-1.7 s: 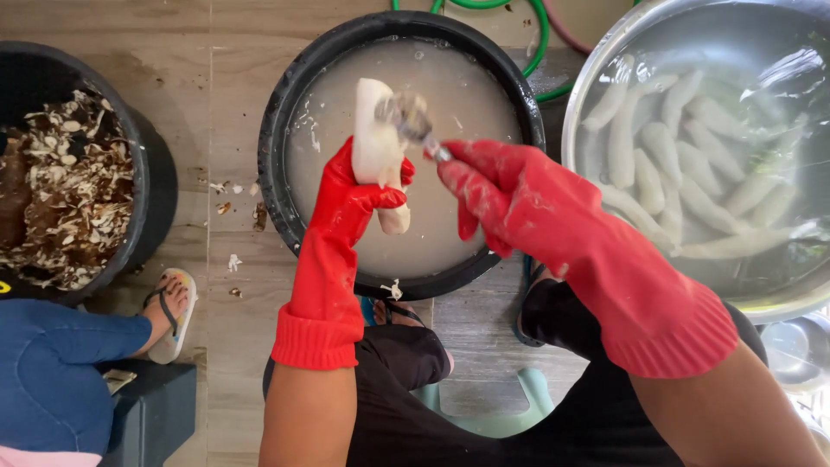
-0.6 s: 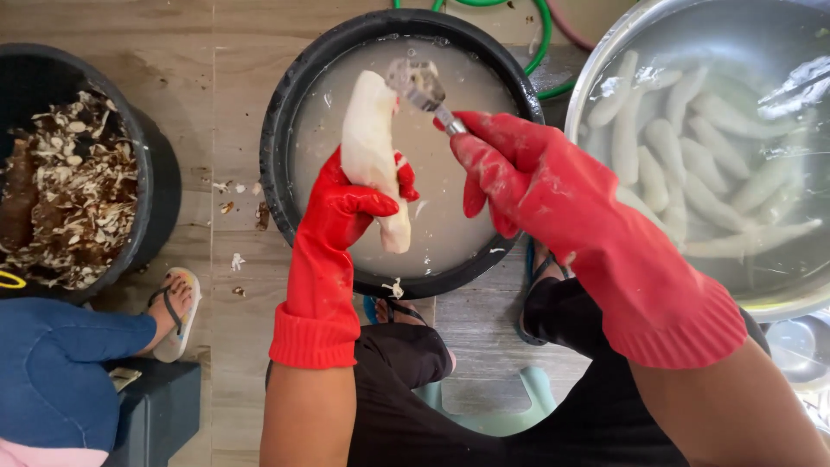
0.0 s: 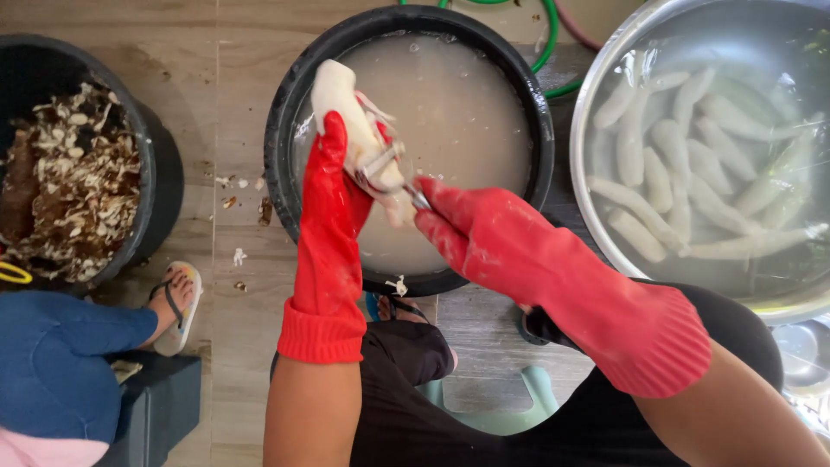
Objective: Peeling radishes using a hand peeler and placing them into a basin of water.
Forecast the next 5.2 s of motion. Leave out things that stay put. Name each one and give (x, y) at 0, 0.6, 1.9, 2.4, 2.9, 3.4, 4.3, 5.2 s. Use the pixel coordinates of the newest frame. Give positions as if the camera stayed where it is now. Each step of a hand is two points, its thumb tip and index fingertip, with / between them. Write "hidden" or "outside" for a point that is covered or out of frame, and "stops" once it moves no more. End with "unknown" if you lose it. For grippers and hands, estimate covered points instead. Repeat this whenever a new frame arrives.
white peeled radish: (361, 140) (312, 131) (314, 129) (293, 134) (307, 139) (332, 139) (314, 140) (318, 133)
metal Y-shaped hand peeler: (393, 179) (409, 170) (383, 191) (389, 187) (384, 208) (379, 164) (453, 219) (390, 191)
left hand: (331, 121)/(360, 95) (306, 121)/(306, 94) (274, 125)/(316, 108) (238, 130)/(302, 108) (256, 126)/(311, 113) (292, 123)/(343, 117) (311, 124)/(297, 97) (309, 116)/(284, 83)
right hand: (430, 196)/(414, 185) (453, 183)/(436, 173) (415, 222)/(403, 197) (427, 221)/(421, 189) (419, 238)/(419, 211) (415, 195)/(400, 180) (460, 222)/(465, 234) (426, 225)/(419, 187)

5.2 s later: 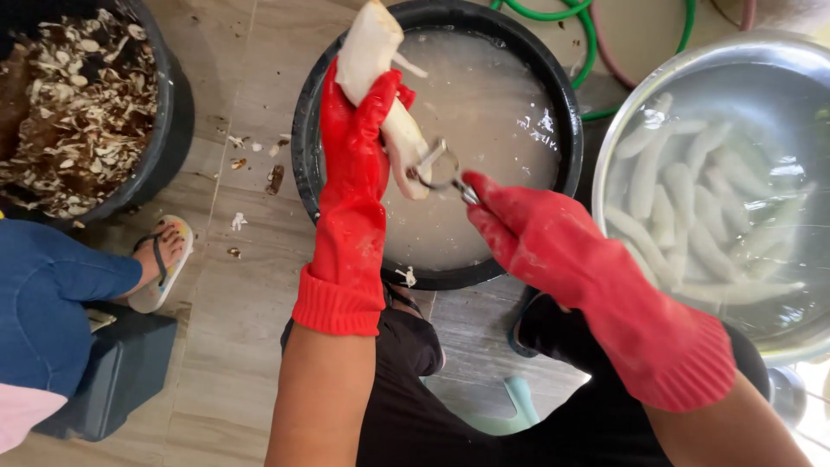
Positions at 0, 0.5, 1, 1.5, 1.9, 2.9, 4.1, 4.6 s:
white peeled radish: (386, 104) (364, 97) (358, 96) (355, 101) (369, 105) (452, 152) (338, 113) (384, 126)
metal Y-shaped hand peeler: (445, 175) (431, 183) (421, 161) (466, 160) (433, 179) (472, 127) (431, 215) (435, 162)
left hand: (388, 83)/(361, 47) (367, 73)/(325, 48) (362, 78)/(314, 50) (358, 80)/(326, 51) (376, 82)/(336, 57) (419, 91)/(454, 73) (268, 69)/(324, 62) (372, 74)/(375, 72)
right hand: (479, 214)/(470, 178) (458, 210)/(457, 198) (454, 219)/(448, 168) (493, 201)/(489, 170) (467, 182)/(463, 188) (494, 172)/(481, 153) (463, 248)/(454, 222) (465, 208)/(449, 178)

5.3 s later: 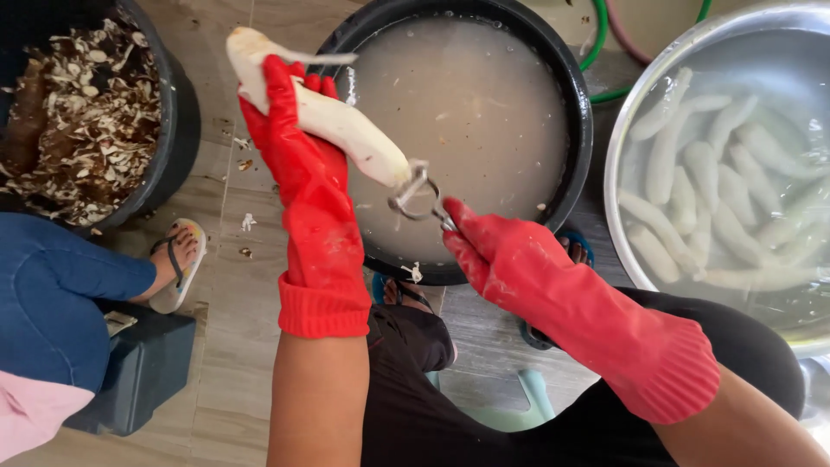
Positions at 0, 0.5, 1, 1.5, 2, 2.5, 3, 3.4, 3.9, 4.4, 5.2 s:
white peeled radish: (319, 112) (313, 118) (318, 123) (354, 104) (358, 106) (324, 115) (320, 100) (353, 74) (344, 74) (343, 76) (330, 98)
metal Y-shaped hand peeler: (423, 200) (416, 185) (421, 158) (442, 159) (424, 174) (462, 151) (427, 174) (441, 140) (450, 145) (447, 144) (450, 158)
left hand: (275, 71)/(268, 68) (262, 75)/(260, 72) (243, 84)/(273, 100) (331, 66)/(341, 70) (349, 72)/(334, 74) (301, 69)/(301, 75) (299, 60)/(324, 53) (319, 55)/(366, 40) (338, 54)/(355, 44) (328, 51)/(352, 41) (336, 67)/(330, 71)
right hand: (457, 236)/(449, 209) (439, 175)/(447, 228) (456, 210)/(443, 160) (477, 208)/(471, 160) (481, 222)/(460, 161) (492, 196)/(494, 156) (476, 223)/(459, 170) (478, 185)/(463, 155) (487, 199)/(477, 157) (484, 192)/(472, 158) (481, 197)/(478, 163)

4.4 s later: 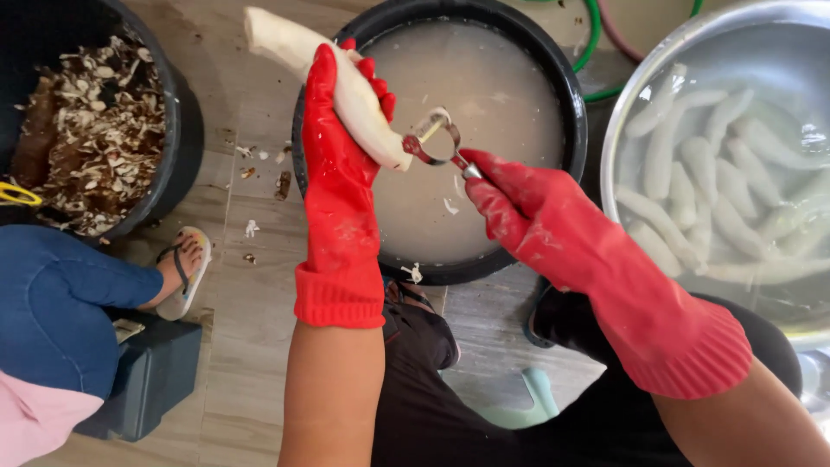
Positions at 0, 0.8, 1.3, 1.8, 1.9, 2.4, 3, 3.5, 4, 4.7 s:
white peeled radish: (340, 80) (329, 102) (341, 74) (453, 107) (439, 100) (417, 91) (385, 84) (374, 91) (370, 92) (433, 134)
metal Y-shaped hand peeler: (441, 144) (446, 158) (460, 128) (478, 78) (467, 105) (481, 109) (438, 143) (421, 160) (431, 163) (513, 115)
left hand: (324, 56)/(349, 47) (334, 72)/(329, 77) (349, 50)/(365, 58) (434, 87)/(448, 85) (427, 84)/(426, 69) (422, 76)/(401, 51) (352, 94)/(369, 84) (387, 69)/(400, 105) (348, 84)/(376, 75) (444, 132)/(429, 110)
right hand: (478, 189)/(466, 157) (476, 196)/(474, 163) (493, 161)/(484, 144) (502, 130)/(496, 101) (497, 148)/(489, 126) (499, 157)/(498, 145) (459, 187)/(459, 164) (452, 202)/(440, 172) (463, 198)/(450, 173) (543, 142)/(543, 127)

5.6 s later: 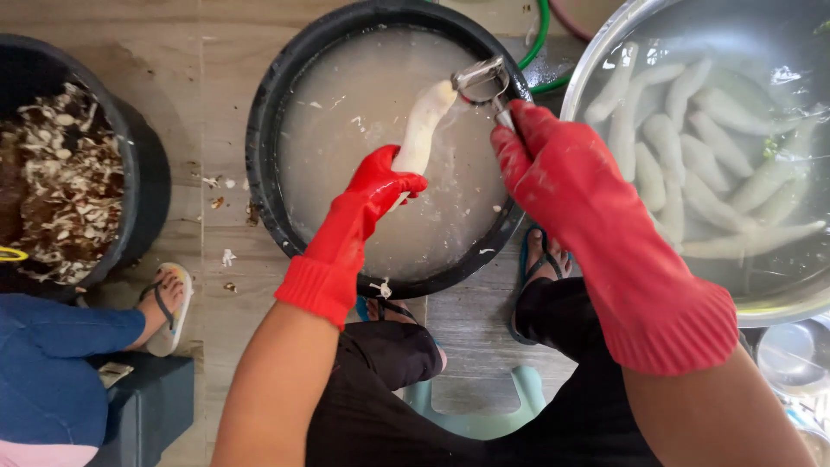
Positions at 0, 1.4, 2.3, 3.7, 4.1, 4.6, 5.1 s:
white peeled radish: (418, 140) (328, 118) (343, 112) (248, 119) (229, 117) (232, 118) (220, 117)
metal Y-shaped hand peeler: (486, 88) (362, 135) (368, 99) (337, 174) (345, 157) (353, 150) (354, 157)
left hand: (419, 189)/(414, 166) (300, 117)/(317, 92) (318, 118)/(324, 86) (265, 117)/(229, 111) (248, 117)/(228, 114) (247, 114)/(238, 109) (237, 114)/(232, 111)
right hand: (503, 132)/(513, 108) (386, 186)/(393, 143) (390, 161)/(396, 118) (373, 208)/(369, 177) (382, 206)/(376, 169) (389, 195)/(387, 157) (386, 203)/(383, 165)

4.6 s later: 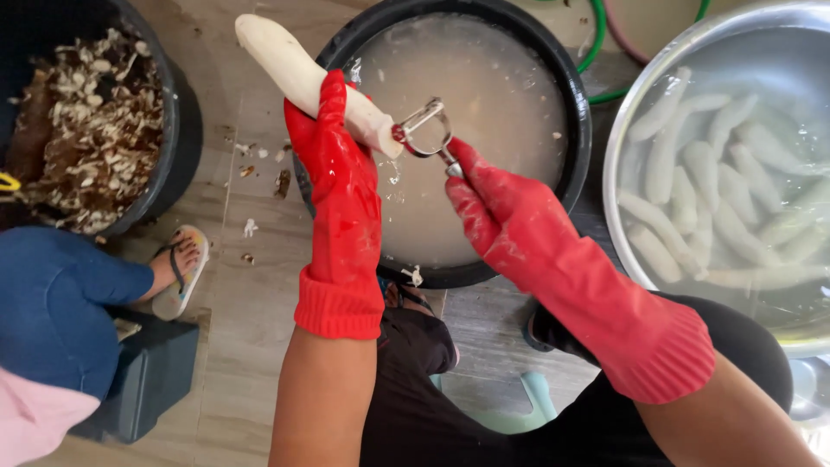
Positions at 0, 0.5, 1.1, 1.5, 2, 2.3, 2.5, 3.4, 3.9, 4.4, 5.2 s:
white peeled radish: (316, 86) (308, 83) (324, 80) (352, 82) (365, 81) (389, 84) (374, 84) (436, 107) (459, 116) (412, 92) (417, 100)
metal Y-shaped hand peeler: (431, 135) (433, 141) (440, 142) (427, 166) (426, 171) (444, 128) (435, 173) (513, 184) (550, 127) (464, 182) (509, 82)
left hand: (337, 83)/(321, 78) (329, 81)/(317, 79) (307, 79)/(314, 59) (348, 78)/(332, 47) (379, 86)/(339, 41) (398, 87)/(357, 37) (387, 87)/(347, 41) (439, 223)/(417, 202) (483, 129)/(472, 104) (418, 99)/(401, 66) (432, 117)/(411, 73)
right hand: (462, 183)/(460, 146) (461, 190)/(457, 153) (465, 190)/(459, 159) (456, 205)/(449, 182) (467, 196)/(447, 182) (469, 179)/(463, 147) (470, 217)/(452, 182) (619, 198)/(559, 205) (591, 132)/(555, 166) (497, 215)/(480, 189) (533, 135)/(522, 108)

